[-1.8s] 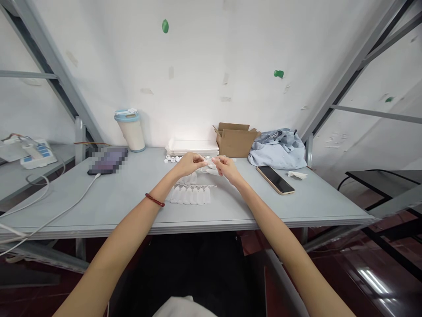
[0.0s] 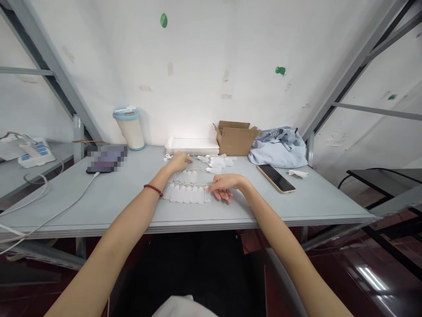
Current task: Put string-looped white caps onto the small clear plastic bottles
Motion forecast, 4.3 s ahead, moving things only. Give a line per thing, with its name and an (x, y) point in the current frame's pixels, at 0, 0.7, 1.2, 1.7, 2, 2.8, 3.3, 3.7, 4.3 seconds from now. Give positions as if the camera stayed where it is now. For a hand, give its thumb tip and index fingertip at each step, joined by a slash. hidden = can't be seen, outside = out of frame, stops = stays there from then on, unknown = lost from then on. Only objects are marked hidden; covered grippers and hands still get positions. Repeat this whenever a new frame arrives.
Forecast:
small clear plastic bottle: (208, 195) (211, 192) (213, 169) (213, 162) stops
white cap with string loop: (189, 159) (191, 156) (201, 158) (203, 158) (204, 160) stops
left hand: (187, 164)/(193, 164) (192, 157)/(195, 155) (203, 158)/(203, 157) (209, 165)/(206, 162) (208, 162)/(207, 159) (209, 161)/(206, 165) (210, 161)/(208, 162) (212, 158)/(206, 169) (211, 156)/(203, 167)
right hand: (204, 193)/(219, 200) (206, 194)/(217, 198) (211, 166)/(216, 174) (208, 162)/(212, 162) (210, 163)/(213, 161) (213, 163)/(209, 162) (210, 163)/(212, 161) (209, 163)/(213, 162) (207, 163)/(211, 162)

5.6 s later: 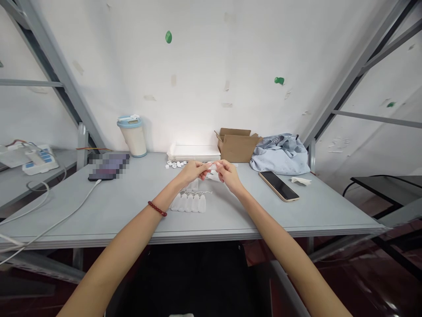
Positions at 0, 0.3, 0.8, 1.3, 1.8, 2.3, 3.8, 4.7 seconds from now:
small clear plastic bottle: (214, 167) (217, 170) (225, 161) (223, 166) (223, 164) (220, 164) hidden hidden
small clear plastic bottle: (202, 203) (202, 203) (202, 203) (202, 203) (202, 203) (202, 203) (207, 182) (211, 177)
white cap with string loop: (209, 166) (212, 168) (220, 158) (218, 164) (219, 163) hidden hidden hidden
white cap with string loop: hidden hidden hidden hidden (187, 165) (187, 160) (197, 165) (205, 166)
left hand: (214, 165)/(207, 174) (216, 166)/(209, 175) (188, 158)/(189, 162) (188, 169)/(190, 169) (187, 171)/(190, 171) (190, 161)/(188, 159) (203, 166)/(199, 165) (205, 167)/(205, 166)
right hand: (215, 162)/(213, 166) (217, 160)/(216, 167) (224, 158)/(222, 157) (220, 166)/(219, 162) (226, 166)/(218, 160) (208, 178)/(208, 182) (205, 181)/(209, 181) (210, 172)/(212, 172)

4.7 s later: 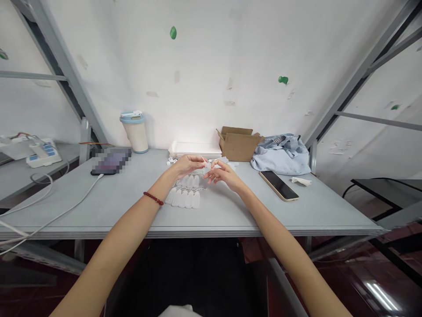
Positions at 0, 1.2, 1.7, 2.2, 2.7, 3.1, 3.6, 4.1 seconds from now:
small clear plastic bottle: (212, 174) (216, 167) stops
left hand: (206, 164)/(206, 164) (213, 165)/(210, 168) (213, 162)/(206, 167) (213, 161)/(210, 165) (213, 161)/(204, 171) (214, 167)/(209, 169) (213, 163)/(207, 172) (214, 164)/(207, 173)
right hand: (211, 169)/(213, 169) (215, 159)/(215, 166) (211, 165)/(214, 164) (214, 161)/(218, 171) stops

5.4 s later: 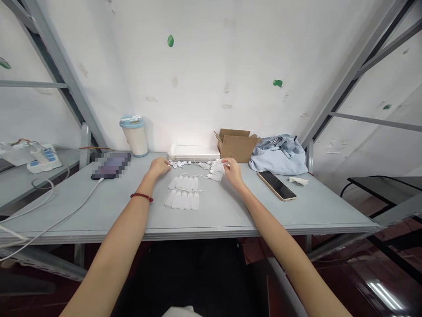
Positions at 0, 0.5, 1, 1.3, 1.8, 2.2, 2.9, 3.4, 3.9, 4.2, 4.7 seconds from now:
small clear plastic bottle: (195, 202) (195, 202) (195, 202) (195, 201) (203, 201) (208, 197) (203, 181) (204, 178) (210, 171) stops
white cap with string loop: hidden (172, 164) (176, 157) (180, 157) (183, 159) (191, 162) (200, 167) (200, 168) (205, 169) stops
left hand: (171, 168)/(170, 167) (172, 168)/(171, 167) (178, 157)/(177, 159) (183, 157)/(181, 160) (187, 158)/(185, 162) (195, 161)/(190, 163) (202, 171)/(202, 171) (203, 172)/(203, 172) (208, 171)/(207, 168) (210, 168)/(206, 175) (210, 168)/(207, 177)
right hand: (226, 166)/(221, 163) (222, 167)/(216, 165) (207, 175)/(206, 177) (201, 202)/(192, 201) (201, 202)/(197, 204) (201, 195)/(203, 197) (205, 186)/(202, 188) (208, 180)/(202, 183) (210, 166)/(213, 168) (210, 166)/(213, 169) (211, 165)/(209, 168)

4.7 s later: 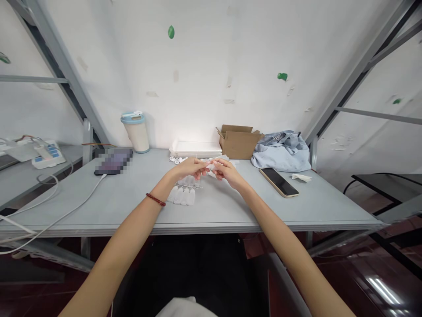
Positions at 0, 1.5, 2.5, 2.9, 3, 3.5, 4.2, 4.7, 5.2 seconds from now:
small clear plastic bottle: (212, 166) (213, 167) (213, 167) (211, 165) (211, 165) (214, 165) (222, 162) stops
white cap with string loop: (207, 166) (208, 166) (207, 167) (206, 164) (206, 165) (209, 165) (218, 160) stops
left hand: (213, 165)/(209, 173) (214, 166)/(209, 174) (212, 171)/(206, 169) (212, 161)/(206, 170) (212, 161)/(206, 171) (214, 168)/(206, 174) (178, 159)/(180, 159) (179, 165)/(183, 161) (179, 166)/(182, 160)
right hand: (213, 161)/(211, 164) (214, 159)/(218, 169) (214, 161)/(216, 168) (214, 162)/(211, 162) (213, 162)/(210, 161) (216, 159)/(213, 163) (221, 157)/(221, 159) (223, 163)/(220, 160) (220, 166)/(217, 163)

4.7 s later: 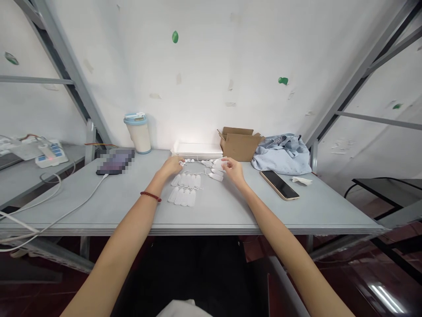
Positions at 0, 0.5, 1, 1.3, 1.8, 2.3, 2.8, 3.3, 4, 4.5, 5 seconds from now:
small clear plastic bottle: (198, 181) (198, 181) (198, 181) (198, 181) (198, 181) (198, 183) (201, 183) (211, 174) (216, 166) (213, 165) (212, 166)
white cap with string loop: hidden hidden hidden hidden hidden hidden (184, 162) (190, 161) (198, 163) (204, 163) (204, 165)
left hand: (180, 166)/(184, 162) (180, 167)/(183, 161) (179, 168)/(183, 164) (179, 169)/(183, 164) (178, 168)/(182, 162) (181, 169)/(183, 169) (182, 167)/(183, 166) (192, 164)/(189, 165) (201, 165)/(196, 168) (207, 164)/(203, 168) (207, 162)/(202, 170)
right hand: (223, 165)/(220, 161) (220, 168)/(218, 165) (208, 174)/(204, 171) (208, 177)/(204, 176) (208, 178)/(199, 175) (208, 182)/(195, 181) (207, 182)/(197, 182) (207, 172)/(204, 172) (218, 159)/(219, 161) (215, 160)/(217, 164) (213, 162)/(215, 166)

